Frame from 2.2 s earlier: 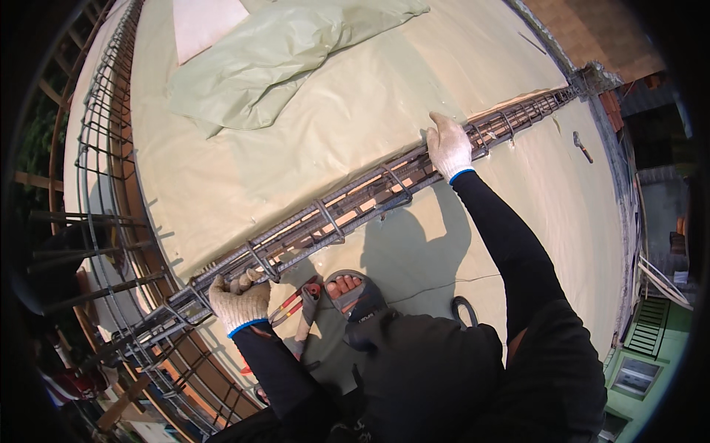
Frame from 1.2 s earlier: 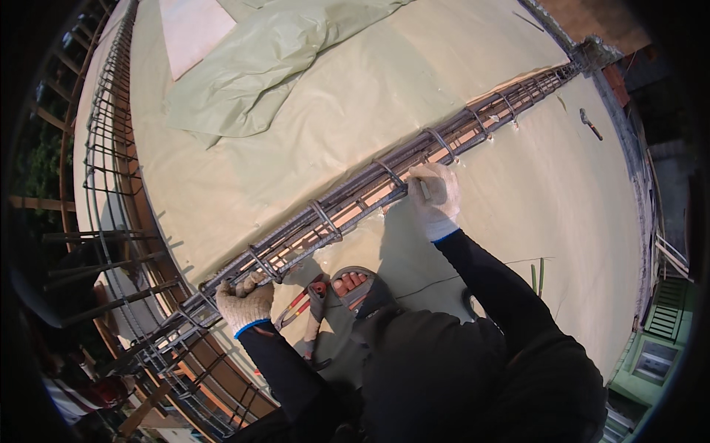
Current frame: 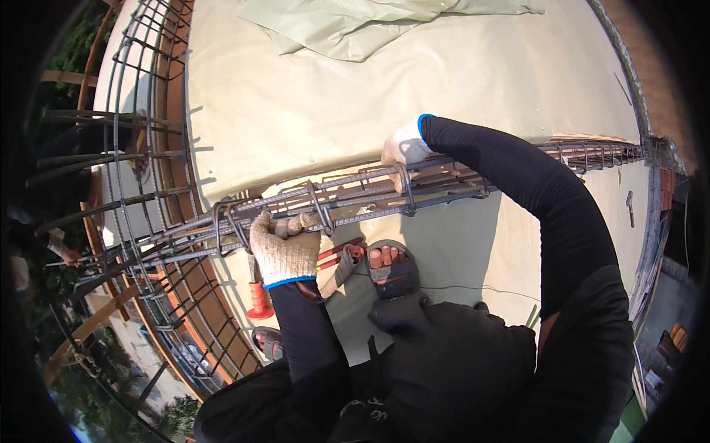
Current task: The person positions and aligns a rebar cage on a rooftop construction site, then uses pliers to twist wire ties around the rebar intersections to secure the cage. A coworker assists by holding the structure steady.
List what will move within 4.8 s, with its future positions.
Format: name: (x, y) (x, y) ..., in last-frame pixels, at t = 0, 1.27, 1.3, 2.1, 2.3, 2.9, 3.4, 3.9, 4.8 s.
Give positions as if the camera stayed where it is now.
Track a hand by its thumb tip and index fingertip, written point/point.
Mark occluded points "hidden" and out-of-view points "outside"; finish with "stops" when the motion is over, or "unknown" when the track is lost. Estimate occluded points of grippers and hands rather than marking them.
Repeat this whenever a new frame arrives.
long steel rebar cage: (383, 193) (452, 175) (454, 167) (461, 170) (461, 171) (449, 171) stops
left hand: (266, 213)/(271, 230) (249, 204)/(253, 217) (252, 203)/(256, 216) (259, 203)/(266, 222) (256, 205)/(262, 226) (255, 205)/(259, 224) (253, 207)/(257, 228) (253, 205)/(258, 224) (254, 205)/(260, 222)
right hand: (405, 177)/(396, 174) (491, 168)/(484, 175) (491, 168)/(483, 175) (487, 172)/(483, 174) (497, 166)/(489, 168) (491, 152)/(478, 162) (493, 144)/(482, 146) (465, 152)/(458, 157) (470, 152)/(462, 159)

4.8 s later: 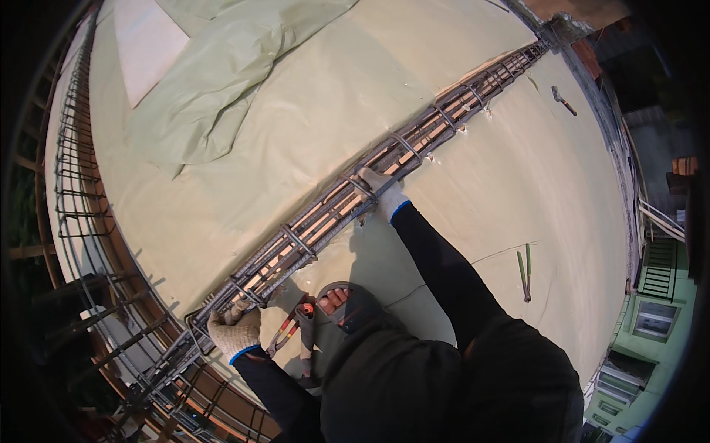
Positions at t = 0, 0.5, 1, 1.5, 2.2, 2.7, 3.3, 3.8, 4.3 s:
right hand: (361, 167)/(359, 178) (391, 156)/(380, 168) (389, 146)/(374, 160) (366, 168)/(367, 177) (365, 166)/(363, 179) (358, 163)/(359, 176) (355, 176)/(355, 187) (353, 172)/(358, 183) (371, 152)/(367, 163)

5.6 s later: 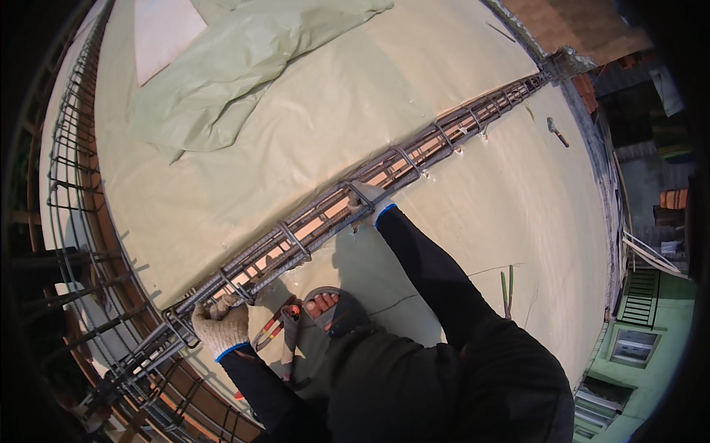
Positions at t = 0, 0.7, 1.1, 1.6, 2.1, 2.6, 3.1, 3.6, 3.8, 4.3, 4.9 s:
long steel rebar cage: (344, 202) (338, 204) (357, 197) (337, 203) (292, 238) (309, 222) (289, 241) (290, 235) (286, 242) (290, 239) (364, 163)
left hand: (197, 305)/(206, 318) (195, 304)/(205, 319) (198, 301)/(208, 314) (193, 305)/(204, 320) (199, 302)/(207, 309) (208, 289)/(215, 291) (213, 282)/(223, 275) (222, 271)/(233, 264) (217, 277)/(229, 268) (215, 288)/(227, 283) (246, 398)/(248, 386)
right hand: (347, 181)/(348, 194) (352, 181)/(349, 194) (377, 160)/(373, 166) (355, 173)/(351, 187) (362, 166)/(363, 177) (382, 161)/(379, 168) (358, 226)/(358, 219) (315, 295)/(309, 285) (322, 290)/(314, 279) (307, 305)/(305, 299) (577, 141)/(584, 127)

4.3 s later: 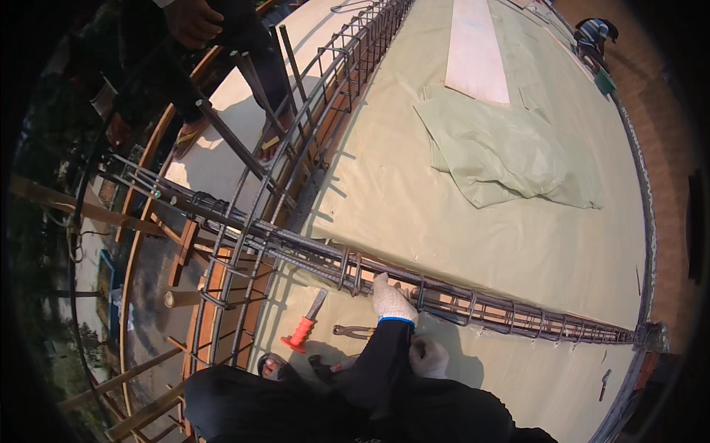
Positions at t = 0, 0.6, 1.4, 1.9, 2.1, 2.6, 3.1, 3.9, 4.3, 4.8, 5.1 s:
long steel rebar cage: (460, 303) (513, 300) stops
left hand: (375, 273)/(383, 280) (355, 371)/(350, 362) unknown
right hand: (409, 346)/(411, 341) (620, 387)/(630, 382) unknown

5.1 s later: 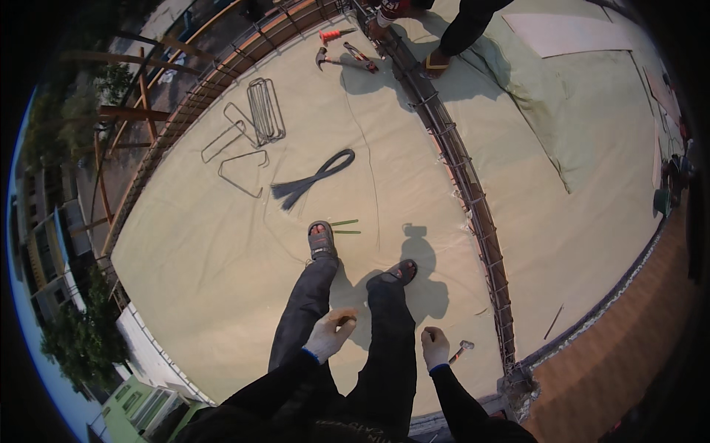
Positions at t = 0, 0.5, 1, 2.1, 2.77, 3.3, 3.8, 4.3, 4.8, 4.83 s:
chisel with orange-red handle: (334, 34) (334, 34) (334, 34) (334, 34) (335, 54) (329, 67) (323, 81) stops
thin strand of tie wire: (369, 155) (369, 155) (369, 155) (361, 140) (370, 144) (365, 86) (366, 26) (352, 17) stops
left hand: (349, 325)/(349, 314) (232, 374)/(233, 370) (200, 322)/(209, 314) (303, 52)/(303, 44) (331, 56)/(336, 54) (336, 79)/(341, 78) outside outside outside outside
right hand: (423, 338)/(425, 335) (372, 413)/(375, 411) (359, 403)/(360, 399) (338, 91)/(349, 94) (363, 120)/(366, 121) (348, 32)/(349, 35) (353, 12)/(354, 12) (347, 10)/(349, 10) (345, 7)/(347, 6) (343, 5)/(345, 4)

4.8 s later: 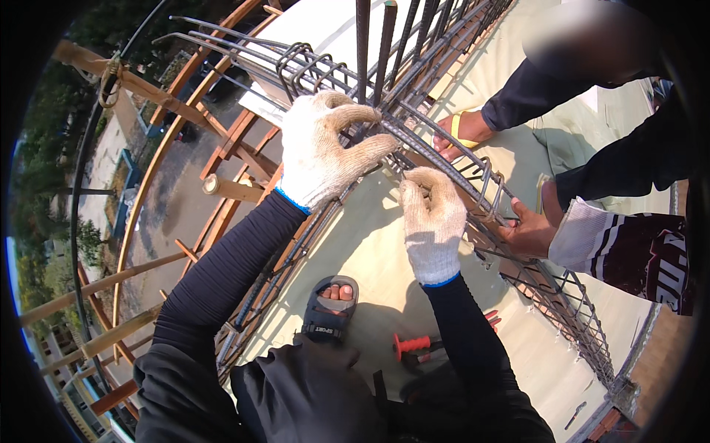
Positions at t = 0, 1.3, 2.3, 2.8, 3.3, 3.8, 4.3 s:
thin strand of tie wire: (404, 175) (380, 110) (375, 112) (349, 173) (383, 135) (369, 139) (348, 112)
left hand: (387, 144)/(370, 120) (361, 116)/(359, 102) (360, 116)/(360, 105) (370, 115)/(366, 103) (395, 117)/(395, 109) (392, 95)/(387, 85) (383, 96)/(383, 88)
right hand: (408, 183)/(408, 175) (441, 140)/(446, 147) (440, 154)/(440, 157) (397, 150)/(386, 154) (394, 144)/(391, 140) (382, 167)/(386, 166) (320, 121)/(321, 117)

